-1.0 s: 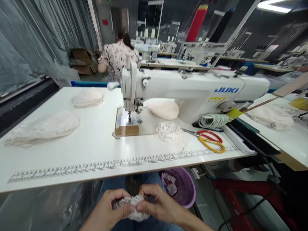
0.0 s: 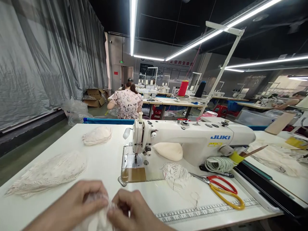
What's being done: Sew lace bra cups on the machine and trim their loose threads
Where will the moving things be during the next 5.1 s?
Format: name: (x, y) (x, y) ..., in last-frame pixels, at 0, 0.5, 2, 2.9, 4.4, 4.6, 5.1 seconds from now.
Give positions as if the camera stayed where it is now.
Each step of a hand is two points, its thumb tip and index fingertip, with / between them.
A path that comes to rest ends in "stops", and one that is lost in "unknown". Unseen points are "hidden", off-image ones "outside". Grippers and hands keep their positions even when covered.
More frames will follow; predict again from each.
white lace bra cup with mesh lining: (99, 218) (114, 183) (122, 161) (122, 160) (122, 159) stops
white lace bra cup: (179, 180) (179, 180) (179, 180) (179, 180) (163, 162) stops
right hand: (111, 213)/(113, 217) (141, 173)/(135, 175) (142, 174)/(135, 168) (143, 174)/(138, 173) (141, 165)/(141, 166) stops

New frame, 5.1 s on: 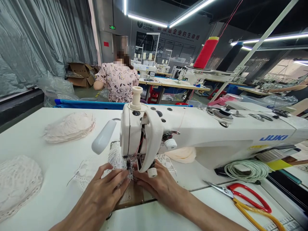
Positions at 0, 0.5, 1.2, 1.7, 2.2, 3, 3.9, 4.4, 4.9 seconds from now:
white lace bra cup with mesh lining: (102, 166) (101, 166) (100, 169) (99, 169) (98, 170) (97, 170) (96, 170) (98, 166) (110, 196)
right hand: (138, 180)/(139, 181) (137, 182)/(138, 181) (136, 184)/(136, 179) (136, 183)/(138, 179) (136, 183)/(138, 178) (135, 185)/(130, 179) (136, 184)/(131, 179) (141, 182)/(140, 175) (159, 168)/(164, 172)

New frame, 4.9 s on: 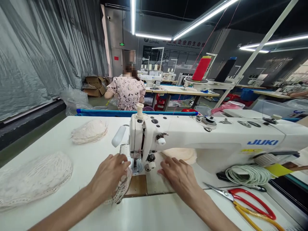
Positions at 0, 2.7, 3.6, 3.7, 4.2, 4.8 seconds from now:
white lace bra cup with mesh lining: (121, 186) (157, 215) (147, 179) (147, 179) (163, 170) (163, 169)
left hand: (123, 168)/(130, 168) (125, 189)/(139, 187) (127, 168)/(136, 171) (126, 168)/(136, 169) (130, 176)/(139, 177) (131, 174)/(140, 176)
right hand: (161, 168)/(166, 172) (148, 180)/(150, 175) (145, 172)/(145, 172) (145, 170)/(144, 170) (141, 192)/(141, 187) (144, 183)/(141, 186)

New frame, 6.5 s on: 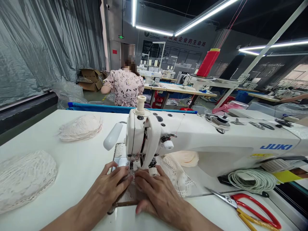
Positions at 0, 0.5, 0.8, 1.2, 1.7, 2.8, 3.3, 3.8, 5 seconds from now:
left hand: (126, 181)/(136, 177) (126, 179)/(135, 172) (125, 183)/(133, 175) (126, 181)/(134, 174) (116, 177)/(129, 176) unknown
right hand: (131, 217)/(136, 183) (133, 212)/(133, 178) (131, 225)/(136, 192) (131, 221)/(134, 189) (133, 190)/(139, 176) unknown

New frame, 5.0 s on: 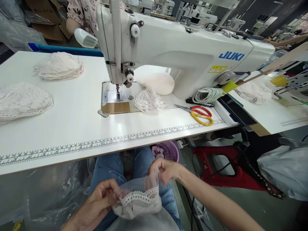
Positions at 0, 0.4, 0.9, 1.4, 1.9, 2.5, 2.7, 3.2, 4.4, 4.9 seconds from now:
white lace bra cup with mesh lining: (138, 198) (129, 192) (127, 197) (128, 195) (126, 186) (113, 186) (116, 176) (129, 178) (130, 194) (134, 189)
left hand: (118, 192)/(118, 197) (112, 191)/(118, 183) (117, 193)/(126, 183) (119, 197)/(124, 187) (118, 190)/(120, 192) (113, 201)/(120, 197) (113, 197)/(120, 192) (119, 185)/(126, 180) (129, 187)/(129, 186) (132, 184)/(131, 185)
right hand: (163, 188)/(147, 188) (150, 184)/(139, 184) (152, 192)/(137, 187) (139, 192)/(135, 190) (136, 190)/(136, 190) (120, 196)/(119, 190) (123, 186)/(125, 187) (143, 172)/(144, 178) (145, 191)/(139, 180) (159, 164)/(157, 165)

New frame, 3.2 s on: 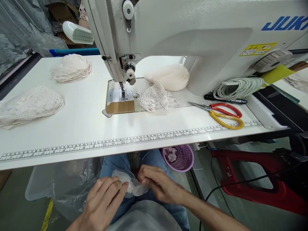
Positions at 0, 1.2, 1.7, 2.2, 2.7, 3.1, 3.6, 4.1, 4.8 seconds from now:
white lace bra cup with mesh lining: (130, 183) (131, 201) (136, 196) (134, 201) (137, 203) (135, 201) (129, 201) (123, 188) (141, 115)
left hand: (120, 189)/(128, 185) (130, 193)/(132, 190) (133, 190)/(133, 190) (132, 191)/(129, 200) (132, 214)/(131, 203) (137, 206)/(131, 207) (126, 204)/(121, 206) unknown
right hand: (145, 179)/(146, 185) (146, 201)/(140, 187) (166, 170)/(165, 171) (140, 207)/(140, 201) (141, 207)/(141, 204) (144, 211)/(141, 203) (144, 213)/(140, 205) (141, 202)/(135, 189) (125, 104)/(127, 107)

